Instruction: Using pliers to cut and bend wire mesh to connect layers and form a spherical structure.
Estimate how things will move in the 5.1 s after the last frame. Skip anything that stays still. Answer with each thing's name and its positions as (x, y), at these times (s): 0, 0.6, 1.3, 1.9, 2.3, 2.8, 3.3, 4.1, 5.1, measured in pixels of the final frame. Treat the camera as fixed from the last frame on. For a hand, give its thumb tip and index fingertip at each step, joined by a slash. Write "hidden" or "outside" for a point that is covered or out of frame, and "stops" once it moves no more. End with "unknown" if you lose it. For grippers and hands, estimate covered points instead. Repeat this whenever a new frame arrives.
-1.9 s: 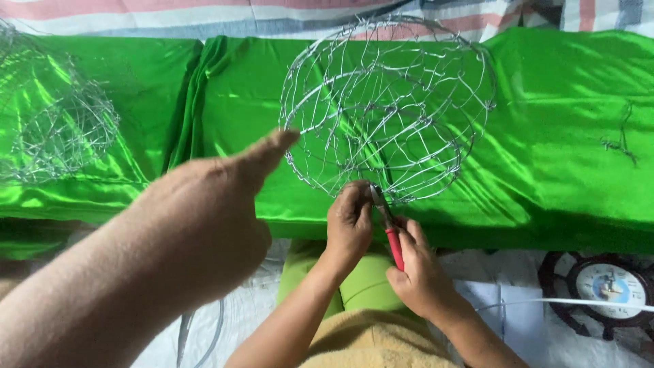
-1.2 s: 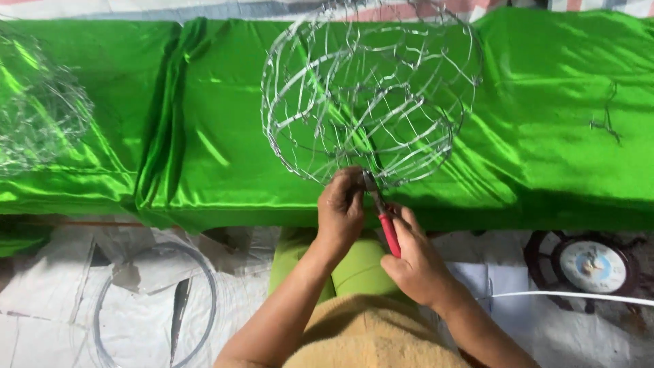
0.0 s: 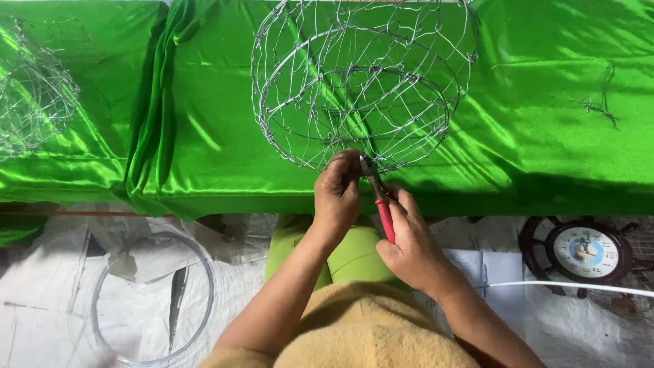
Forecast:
round wire mesh cage: (364, 76) (367, 66) (320, 3) (305, 22) (322, 14) (364, 19) (349, 18) (342, 28) (330, 32)
red-handled pliers: (380, 200) (381, 193) (348, 125) (350, 141) (347, 141) (359, 141) (363, 148) (356, 149) (350, 150)
left hand: (361, 164)/(362, 172) (356, 161)/(361, 159) (321, 105)/(322, 87) (316, 107)/(322, 106) (321, 103)/(324, 110) (339, 105)/(341, 110) (334, 109)/(339, 112) (329, 110)/(331, 118) (324, 113)/(327, 107)
right hand: (387, 244)/(379, 196) (391, 230)/(385, 189) (361, 164)/(350, 120) (352, 186)/(347, 138) (352, 194)/(344, 145) (360, 181)/(355, 139) (376, 187)/(370, 134) (369, 198)/(351, 147) (362, 198)/(353, 152)

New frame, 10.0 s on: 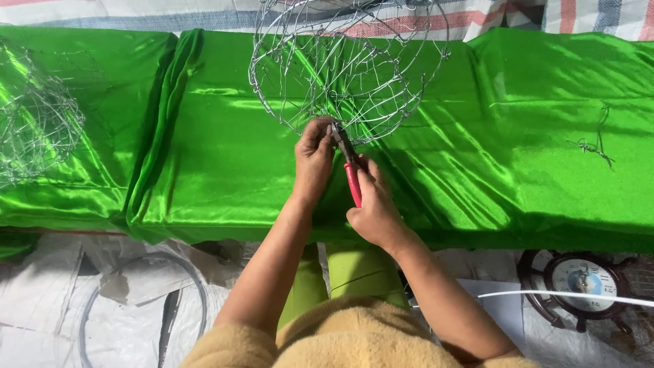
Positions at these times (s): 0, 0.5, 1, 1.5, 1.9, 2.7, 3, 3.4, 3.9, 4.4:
round wire mesh cage: (348, 54) (351, 55) (351, 56) (352, 56) (350, 57) (343, 53) (323, 53) (307, 55) (317, 55) (318, 55)
red-handled pliers: (350, 165) (352, 166) (352, 166) (353, 166) (352, 168) (369, 183) (365, 182) (380, 181) (447, 144) (449, 146)
left hand: (333, 125)/(337, 123) (336, 129)/(340, 125) (335, 126)/(341, 126) (334, 127)/(340, 135) (333, 127)/(339, 135) (324, 128)/(336, 120) (319, 125)/(329, 120) (328, 128)/(337, 118) (347, 133)/(350, 123) (345, 134)/(348, 118)
right hand: (357, 210)/(352, 162) (356, 208)/(354, 166) (358, 209)/(355, 169) (359, 209)/(354, 167) (360, 209)/(354, 167) (376, 243)/(354, 186) (375, 243)/(352, 182) (393, 240)/(365, 175) (433, 168)/(448, 150) (441, 164)/(450, 151)

